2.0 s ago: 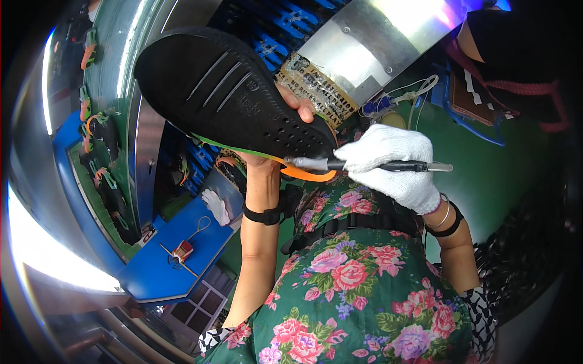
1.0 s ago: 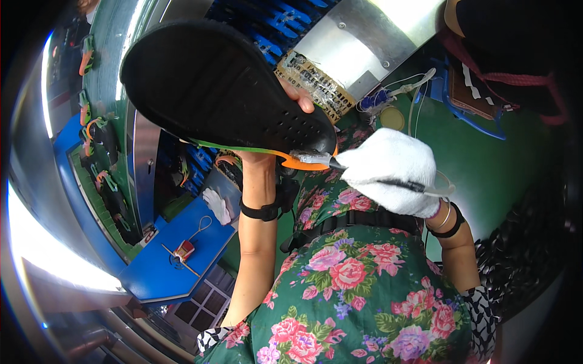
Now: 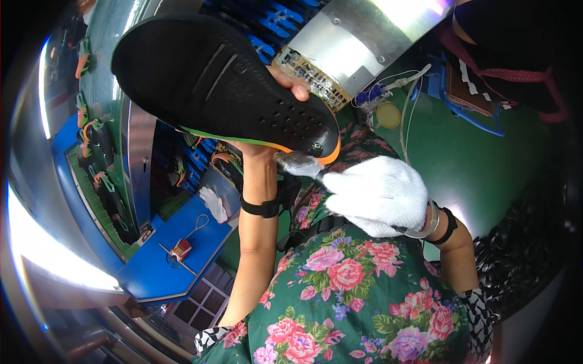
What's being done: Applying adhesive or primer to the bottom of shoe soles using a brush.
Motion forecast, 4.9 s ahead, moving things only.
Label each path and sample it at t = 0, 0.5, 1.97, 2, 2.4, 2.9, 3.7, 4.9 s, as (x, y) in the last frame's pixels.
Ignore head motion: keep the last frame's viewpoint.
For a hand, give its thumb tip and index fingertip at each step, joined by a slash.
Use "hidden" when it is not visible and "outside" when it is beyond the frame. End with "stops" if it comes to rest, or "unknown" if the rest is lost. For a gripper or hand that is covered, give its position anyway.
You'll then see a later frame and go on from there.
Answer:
glue brush with black handle and feed tube: (328, 178) (338, 175) (347, 177) (349, 174) (345, 171) (334, 180) (345, 180) (334, 171)
black shoe sole with orange and green trim: (228, 93) (212, 111) (222, 111) (223, 111) (224, 108) (223, 100) (238, 85) (330, 103)
left hand: (212, 124)/(275, 77) (203, 145)/(264, 91) (235, 124)/(278, 100) (234, 124)/(277, 100) (239, 120)/(277, 99) (240, 115)/(287, 96) (233, 98)/(295, 88) (291, 59)/(344, 83)
right hand: (347, 208)/(335, 201) (358, 209)/(339, 201) (365, 189)/(363, 183) (368, 184)/(368, 180) (359, 190)/(358, 185) (351, 205)/(340, 205) (360, 191)/(359, 183) (354, 198)/(339, 196)

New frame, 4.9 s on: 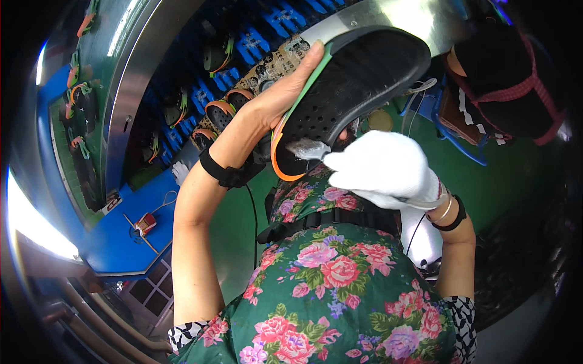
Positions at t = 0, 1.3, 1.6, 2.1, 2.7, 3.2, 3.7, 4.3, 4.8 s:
glue brush with black handle and feed tube: (333, 159) (415, 80) (430, 80) (441, 70) (434, 73) (394, 67) (333, 108) (324, 86) (272, 18)
black shoe sole with orange and green trim: (339, 94) (385, 78) (402, 78) (412, 69) (397, 64) (335, 61) (282, 103) (284, 60) (292, 63)
left hand: (314, 41)/(354, 78) (346, 46)/(368, 49) (364, 101)/(361, 54) (371, 161)/(390, 133) (112, 1)/(102, 1) (189, 49)/(198, 30) (268, 77)/(314, 73) (234, 80)/(323, 47) (270, 77)/(326, 68)
right hand: (347, 191)/(336, 185) (427, 80)/(408, 59) (444, 80)/(434, 60) (466, 82)/(451, 49) (440, 72)/(426, 49) (427, 65)/(388, 34) (325, 113)/(298, 93) (340, 113)/(331, 88) (300, 74)/(273, 40)

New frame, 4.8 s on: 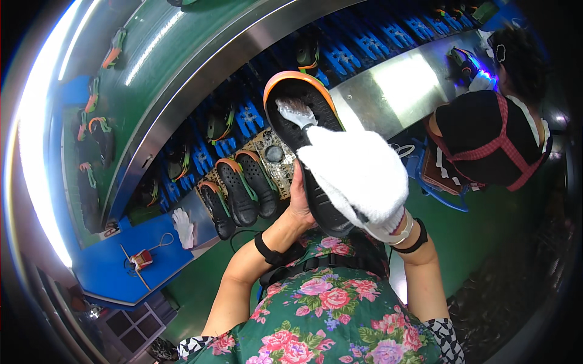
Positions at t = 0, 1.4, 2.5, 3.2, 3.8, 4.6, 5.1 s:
glue brush with black handle and feed tube: (315, 135) (312, 199) (320, 221) (324, 213) (337, 218) (322, 216) (338, 130)
black shoe sole with orange and green trim: (308, 147) (273, 127) (282, 133) (322, 140) (349, 155) (299, 141) (307, 169)
left hand: (292, 160)/(332, 152) (252, 139)/(312, 107) (238, 137)/(322, 115) (274, 137)/(327, 133) (301, 152)/(329, 154) (257, 139)/(322, 128) (272, 171)/(319, 164)
right hand: (328, 179)/(316, 156) (326, 217)/(317, 206) (329, 242)/(320, 235) (338, 240)/(325, 230) (347, 240)/(337, 238) (327, 226)/(327, 220) (346, 149)/(338, 138)

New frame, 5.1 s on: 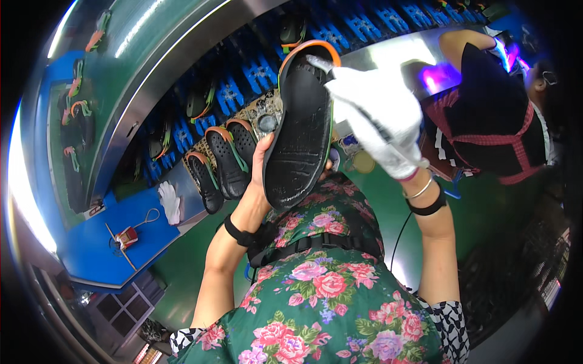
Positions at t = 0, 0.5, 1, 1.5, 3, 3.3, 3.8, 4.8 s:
glue brush with black handle and feed tube: (339, 80) (340, 139) (321, 141) (341, 147) (330, 130) (334, 128) (336, 132) (342, 128)
black shoe sole with orange and green trim: (302, 127) (140, 114) (82, 60) stops
left hand: (265, 132)/(316, 127) (120, 175)/(169, 89) (161, 12)/(170, 5) outside (116, 29)/(116, 26) (107, 41)/(107, 33) (103, 40)/(110, 21) (89, 55)/(89, 53)
right hand: (346, 103)/(338, 87) (346, 152)/(346, 139) (324, 145)/(321, 133) (345, 148)/(345, 138) (344, 134)/(344, 124) (340, 132)/(339, 123) (342, 134)/(341, 126) (348, 131)/(347, 123)

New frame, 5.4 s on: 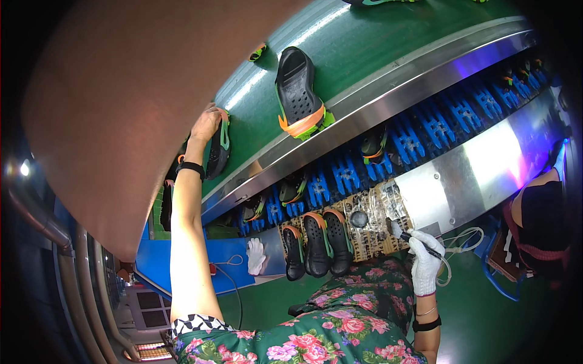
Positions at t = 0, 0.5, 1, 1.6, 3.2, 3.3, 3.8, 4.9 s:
glue brush with black handle and feed tube: (409, 238) (409, 238) (409, 236) (415, 243) (382, 254) (377, 251) (348, 244) (299, 251)
black shoe sole with orange and green trim: (299, 93) (299, 93) (299, 93) (299, 93) (378, 235) (378, 237) (383, 221) (345, 214)
left hand: (220, 116)/(220, 116) (210, 121)/(215, 117) (270, 128)/(258, 89) (252, 87)/(251, 97) (327, 227)/(373, 216) (329, 228)/(372, 214) (335, 233)/(371, 231) (326, 223)/(360, 223)
right hand: (414, 242)/(415, 234) (414, 242)/(415, 234) (415, 239)/(415, 231) (420, 246)/(421, 237) (387, 264)/(388, 259) (384, 267)/(382, 257) (361, 268)/(346, 251) (309, 274)/(294, 261)

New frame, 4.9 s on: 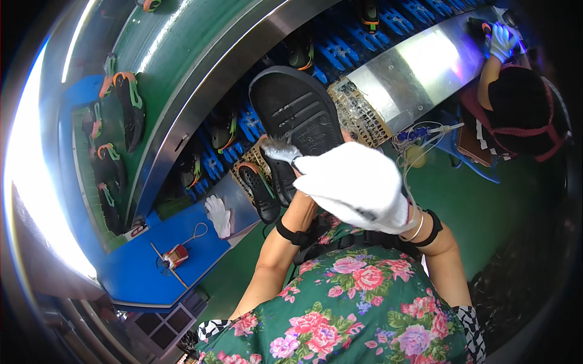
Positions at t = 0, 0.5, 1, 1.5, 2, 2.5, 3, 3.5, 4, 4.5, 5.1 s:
glue brush with black handle and feed tube: (302, 164) (340, 143) (373, 173) (379, 167) (377, 175) (379, 171) (390, 167) (402, 163) (409, 166) stops
black shoe sole with orange and green trim: (302, 127) (310, 127) (325, 118) (322, 115) (309, 118) (306, 113) (307, 108) (318, 103) (327, 94) (328, 88) (332, 89)
left hand: (287, 143)/(328, 127) (289, 141)/(340, 121) (307, 139)/(363, 125) (314, 133)/(360, 113) (302, 136)/(344, 115) (301, 125)/(343, 109) (281, 122)/(347, 108) (320, 112)/(360, 106) (336, 109)/(373, 99) (321, 110)/(371, 89) (308, 116)/(373, 88)
right hand: (326, 190)/(305, 178) (359, 179)/(346, 165) (390, 189)/(383, 177) (390, 192)/(386, 186) (390, 195)/(388, 182) (390, 186)/(389, 176) (400, 184)/(397, 172) (409, 178)/(408, 166) (417, 183)/(416, 168) (415, 191)/(415, 183) (416, 194)/(415, 188)

